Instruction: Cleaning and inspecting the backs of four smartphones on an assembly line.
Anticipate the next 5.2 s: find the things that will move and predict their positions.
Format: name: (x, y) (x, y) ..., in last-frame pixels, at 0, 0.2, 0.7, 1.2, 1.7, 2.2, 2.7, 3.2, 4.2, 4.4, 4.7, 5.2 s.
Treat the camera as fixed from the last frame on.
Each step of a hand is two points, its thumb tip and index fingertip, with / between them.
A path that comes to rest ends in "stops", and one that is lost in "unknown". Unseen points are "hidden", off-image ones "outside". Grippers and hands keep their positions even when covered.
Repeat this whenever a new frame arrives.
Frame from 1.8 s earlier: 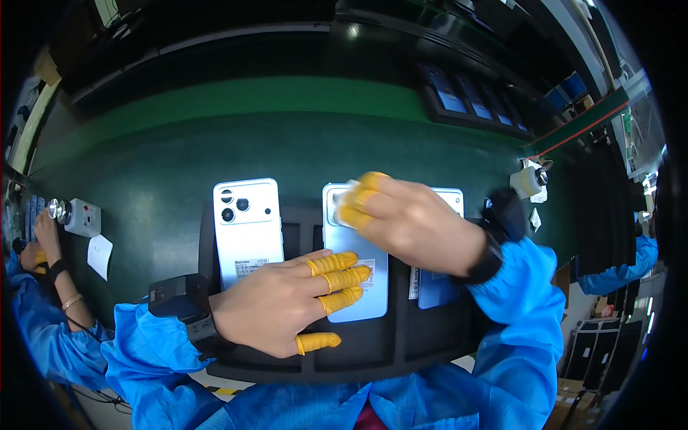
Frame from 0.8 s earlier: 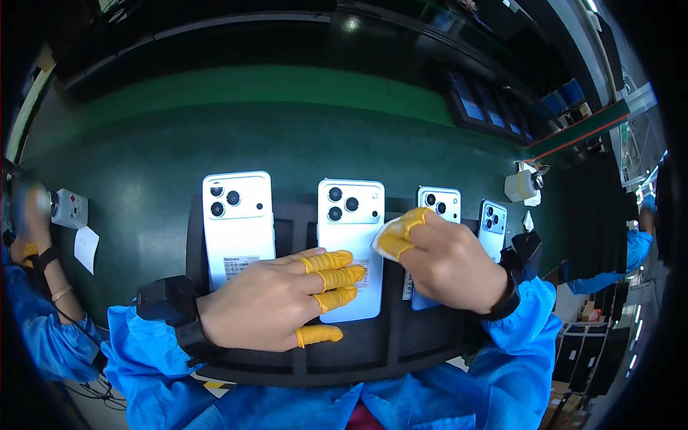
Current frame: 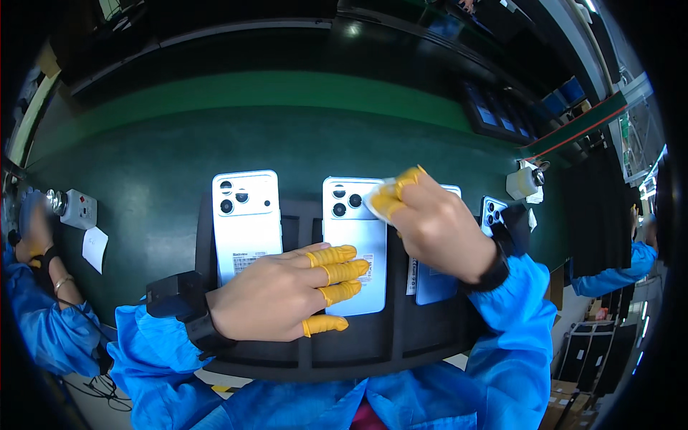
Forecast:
small white cleaning wipe: (375, 201) (399, 229) (222, 195) (259, 206) (300, 240) (253, 172) (384, 188) (457, 201) (530, 218) stops
left hand: (341, 328)/(352, 286) (338, 330)/(351, 283) (275, 330)/(274, 288) (239, 322)/(267, 288) (254, 320)/(277, 290) (252, 309)/(275, 285) (250, 313)/(272, 287) (232, 303)/(251, 281) (224, 297)/(237, 272) (228, 299)/(245, 273) (223, 302)/(239, 276) (243, 306)/(260, 283)
right hand: (401, 225)/(392, 217) (435, 235)/(421, 231) (247, 208)/(241, 202) (283, 228)/(284, 223) (332, 252)/(318, 251) (278, 174)/(259, 168) (413, 186)/(392, 180) (534, 227)/(537, 206) outside/(509, 420) (497, 429)/(514, 414) (531, 336)/(544, 322) (575, 227)/(580, 212)

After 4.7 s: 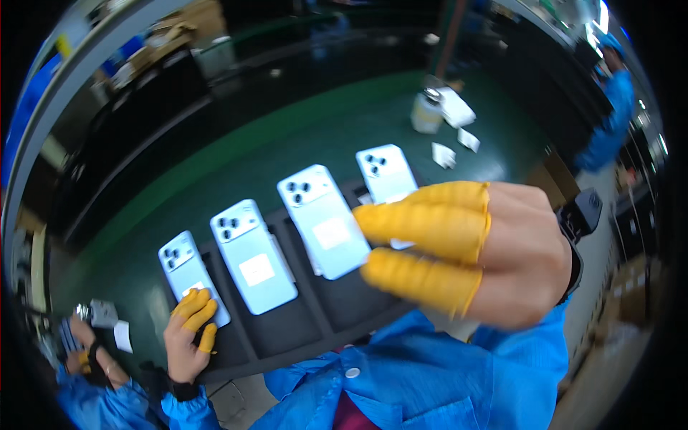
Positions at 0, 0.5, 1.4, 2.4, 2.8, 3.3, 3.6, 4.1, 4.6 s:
small white cleaning wipe: hidden outside outside (464, 90) (445, 101) (369, 162) (375, 160) (398, 170) (391, 182)
left hand: (211, 329)/(213, 307) (225, 329)/(228, 307) (234, 328)/(234, 308) (303, 249)/(312, 220) (384, 288)/(400, 247) (394, 290)/(402, 252) unknown
right hand: (416, 279)/(394, 257) (413, 121)/(374, 106) outside (471, 103)/(466, 94) (461, 112)/(452, 104) (397, 189)/(382, 176) (403, 191)/(388, 176) (421, 198)/(414, 188) (421, 211)/(403, 197)

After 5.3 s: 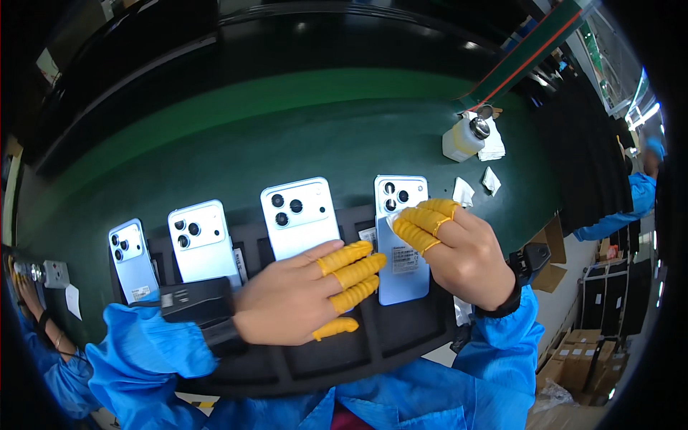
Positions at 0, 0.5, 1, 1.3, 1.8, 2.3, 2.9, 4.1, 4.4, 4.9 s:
small white cleaning wipe: (394, 220) (297, 203) (323, 219) (300, 201) (248, 214) (232, 246) (195, 213) (134, 249) (207, 129) outside
left hand: (350, 328)/(371, 286) (304, 334)/(321, 294) (313, 335)/(321, 297) (315, 333)/(326, 294) (267, 350)/(273, 298) (230, 342)/(254, 309) (237, 331)/(259, 304) (187, 342)/(189, 303) (186, 338)/(186, 302) (184, 329)/(185, 298)
right hand: (420, 247)/(412, 230) (330, 233)/(313, 220) (349, 253)/(331, 242) (339, 208)/(323, 202) (283, 221)/(270, 213) (265, 261)/(247, 251) (231, 226)/(219, 217) (158, 262)/(148, 257) (259, 103)/(212, 105) outside

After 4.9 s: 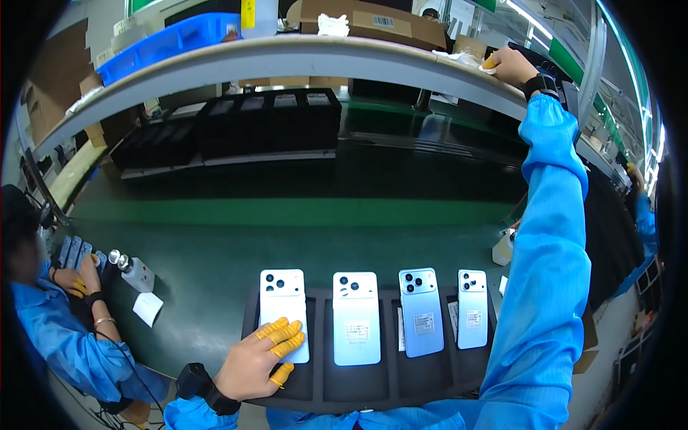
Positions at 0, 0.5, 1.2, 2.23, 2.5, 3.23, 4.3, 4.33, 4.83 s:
left hand: (285, 365)/(300, 339) (280, 365)/(291, 339) outside (410, 426)/(421, 425) (419, 417)/(430, 413) (424, 429)/(441, 411) (425, 429)/(445, 410) (425, 428)/(445, 409) (430, 419)/(448, 401)
right hand: (495, 70)/(488, 65) (509, 393)/(500, 387) (452, 419)/(456, 403) (410, 425)/(421, 404) (421, 429)/(435, 407) outside/(439, 415) outside/(442, 416) outside/(442, 415) (406, 419)/(418, 399)

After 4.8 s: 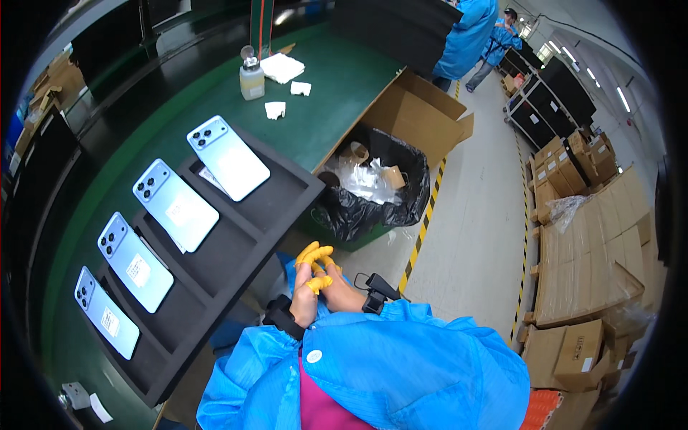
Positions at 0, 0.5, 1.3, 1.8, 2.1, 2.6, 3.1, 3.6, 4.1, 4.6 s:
left hand: (323, 280)/(326, 251) (324, 278)/(325, 248) (300, 351)/(313, 330) (133, 404)/(121, 401) (141, 384)/(134, 385) (143, 400)/(131, 396) (143, 389)/(131, 384) (157, 391)/(139, 384) (148, 382)/(131, 376) (121, 366)/(107, 360)
right hand: (317, 293)/(307, 268) (326, 282)/(319, 261) (356, 198)/(341, 182) (297, 166)/(298, 156) (297, 180)/(298, 161) (305, 186)/(308, 166) (318, 181)/(316, 162) (322, 171)/(323, 155) (316, 173)/(315, 153) (325, 306)/(303, 287)

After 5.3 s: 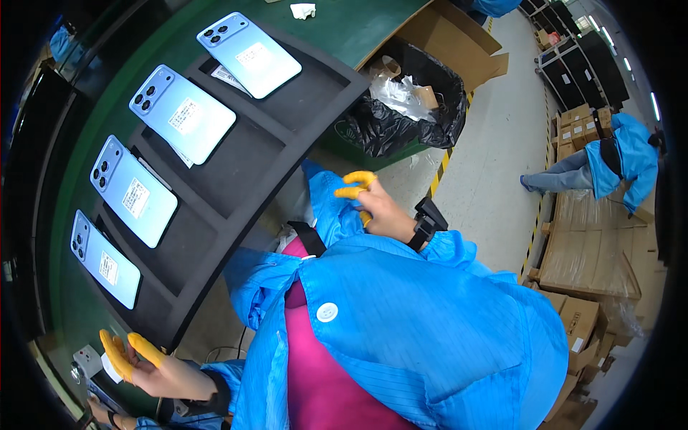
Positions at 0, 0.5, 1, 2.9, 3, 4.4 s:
crumpled white tissue: hidden hidden hidden (340, 176) (341, 175) (353, 171)
left hand: (128, 345)/(106, 337) (333, 250)/(348, 231) (335, 209)/(341, 193) (311, 156)/(322, 149) (311, 155)/(322, 147) (322, 148)/(323, 142)
right hand: (362, 213)/(338, 195) (350, 204)/(335, 185) (354, 202)/(345, 180) (346, 157)/(350, 146) (346, 158)/(352, 146) (355, 184)/(360, 150)

